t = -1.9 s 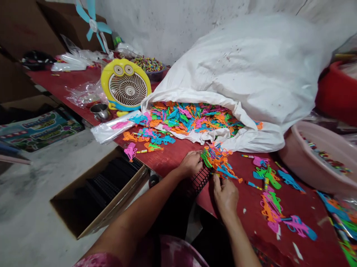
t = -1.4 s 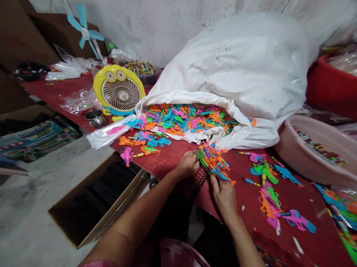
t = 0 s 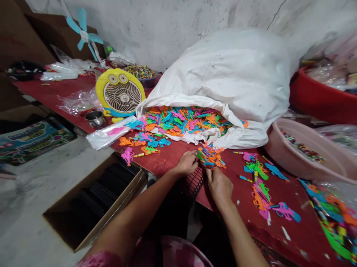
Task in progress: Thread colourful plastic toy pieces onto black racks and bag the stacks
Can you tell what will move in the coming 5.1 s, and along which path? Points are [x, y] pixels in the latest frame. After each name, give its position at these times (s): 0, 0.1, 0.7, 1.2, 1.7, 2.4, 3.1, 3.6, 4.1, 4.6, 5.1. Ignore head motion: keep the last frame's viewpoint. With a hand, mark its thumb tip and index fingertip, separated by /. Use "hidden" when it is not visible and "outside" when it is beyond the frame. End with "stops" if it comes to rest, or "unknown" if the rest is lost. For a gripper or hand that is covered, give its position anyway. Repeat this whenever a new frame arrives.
black plastic grid rack: [196, 177] [196, 178] [198, 172] [200, 175] [198, 172] [200, 175] [210, 177] [213, 176] [217, 176] [215, 176] [221, 177]
bunch of orange, blue and green toy guns: hidden hidden hidden hidden hidden hidden hidden [330, 203] [342, 206] [241, 181] [219, 172]
left hand: [197, 163]/[201, 157] [197, 163]/[200, 159] [203, 165]/[196, 141] [220, 161]/[225, 153] [195, 151]/[197, 138] [198, 166]/[197, 153] [201, 176]/[191, 171] [204, 177]/[195, 174] [198, 179]/[194, 180] [198, 183]/[197, 181] [197, 182]/[197, 183]
right hand: [209, 170]/[212, 172] [208, 169]/[211, 171] [207, 169]/[210, 170] [208, 168]/[207, 171] [210, 171]/[212, 171] [212, 180]/[208, 170] [281, 195]/[276, 186] [319, 208]/[320, 205] [308, 207]/[306, 208] [225, 183]/[220, 193] [212, 181]/[212, 192]

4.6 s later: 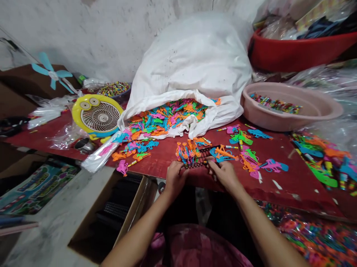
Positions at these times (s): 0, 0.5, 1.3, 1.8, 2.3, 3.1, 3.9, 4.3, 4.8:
black plastic grid rack: [201, 158] [206, 156] [207, 154] [210, 153] [209, 156] [209, 157] [201, 162] [197, 163] [193, 163]
bunch of orange, blue and green toy guns: [222, 154] [204, 153] [197, 152] hidden hidden hidden hidden hidden hidden
left hand: [188, 169]/[187, 168] [187, 169]/[187, 169] [187, 166]/[186, 157] [201, 155]/[203, 155] [200, 156]/[202, 155] [199, 164]/[190, 148] [189, 157]/[183, 145] unknown
right hand: [208, 160]/[209, 171] [200, 163]/[203, 173] [199, 163]/[199, 165] [198, 164]/[196, 164] [198, 166]/[197, 166] [198, 165]/[196, 164] [195, 175]/[190, 172] [289, 179]/[279, 171] [334, 174]/[345, 186]

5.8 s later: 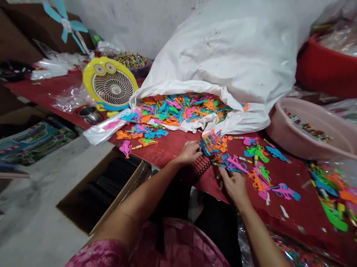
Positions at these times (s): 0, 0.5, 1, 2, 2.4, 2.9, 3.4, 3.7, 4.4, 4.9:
black plastic grid rack: [204, 162] [201, 165] [200, 166] [198, 167] [197, 167] [199, 167] [198, 167] [200, 166] [201, 164] [214, 164]
bunch of pink and blue toy guns: [233, 163] [229, 167] [224, 162] [226, 165] [221, 163] [223, 165] [217, 160] [220, 158] [213, 154] hidden
left hand: [202, 153]/[201, 152] [202, 153]/[201, 152] [202, 153]/[202, 152] [202, 153]/[201, 152] [201, 153]/[201, 152] [202, 153]/[202, 152] [202, 153]/[202, 152] [202, 154]/[202, 152] [201, 153]/[202, 144] [222, 154]/[219, 153]
right hand: [219, 168]/[217, 177] [216, 169]/[215, 169] [214, 168]/[214, 174] [214, 167]/[215, 175] [210, 166]/[213, 174] [213, 167]/[212, 168] [211, 164]/[215, 168] [212, 163]/[217, 170] [210, 161]/[213, 163] [214, 167]/[214, 167]

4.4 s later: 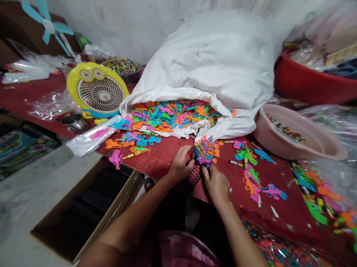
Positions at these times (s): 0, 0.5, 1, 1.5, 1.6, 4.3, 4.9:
black plastic grid rack: [196, 171] [208, 171] [198, 175] [202, 176] [199, 173] [213, 171] [213, 171]
bunch of orange and pink toy guns: hidden hidden hidden hidden hidden [281, 194] [227, 169]
left hand: [195, 160]/[196, 150] [215, 160]/[213, 159] [215, 159]/[213, 160] [204, 164]/[205, 150] [194, 160]/[191, 146] [188, 174]/[181, 157] [216, 159]/[222, 158]
right hand: [205, 167]/[207, 168] [209, 173]/[208, 172] [204, 165]/[204, 168] [209, 170]/[209, 164] [210, 172]/[214, 158] [247, 190]/[242, 197] [215, 172]/[211, 181]

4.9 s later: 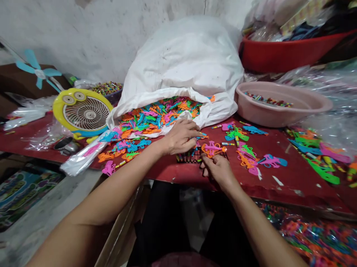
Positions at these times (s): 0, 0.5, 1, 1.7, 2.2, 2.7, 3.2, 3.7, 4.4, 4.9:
bunch of orange and pink toy guns: [213, 149] [212, 146] [207, 149] [216, 149] [216, 148] [206, 150] [200, 150] [196, 154] hidden hidden
left hand: [196, 140]/[204, 138] [204, 140]/[197, 145] [203, 138]/[196, 146] [202, 137]/[196, 147] [203, 137]/[197, 146] [201, 137]/[196, 146] [203, 134]/[194, 143] [206, 143]/[199, 143] [203, 141]/[203, 143] [205, 140]/[196, 147]
right hand: [202, 154]/[202, 166] [203, 153]/[202, 162] [199, 156]/[199, 164] [205, 153]/[204, 162] [206, 154]/[204, 161] [198, 156]/[201, 168] [195, 158]/[198, 165] [195, 159]/[195, 162] [199, 165]/[198, 146] [214, 168]/[211, 147]

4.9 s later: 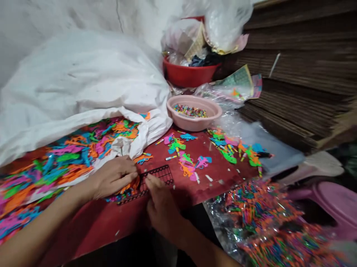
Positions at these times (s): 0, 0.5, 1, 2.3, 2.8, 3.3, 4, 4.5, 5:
bunch of green and orange toy guns: hidden [249, 146] [247, 142] [160, 151] [142, 156] [138, 156] [138, 155] [144, 149] hidden
left hand: [138, 173]/[132, 182] [139, 175]/[131, 182] [138, 174]/[131, 182] [138, 172]/[144, 175] [139, 161]/[144, 149] [140, 159]/[133, 159] [132, 159]/[135, 155] [130, 162]/[134, 164] [133, 169]/[138, 169]

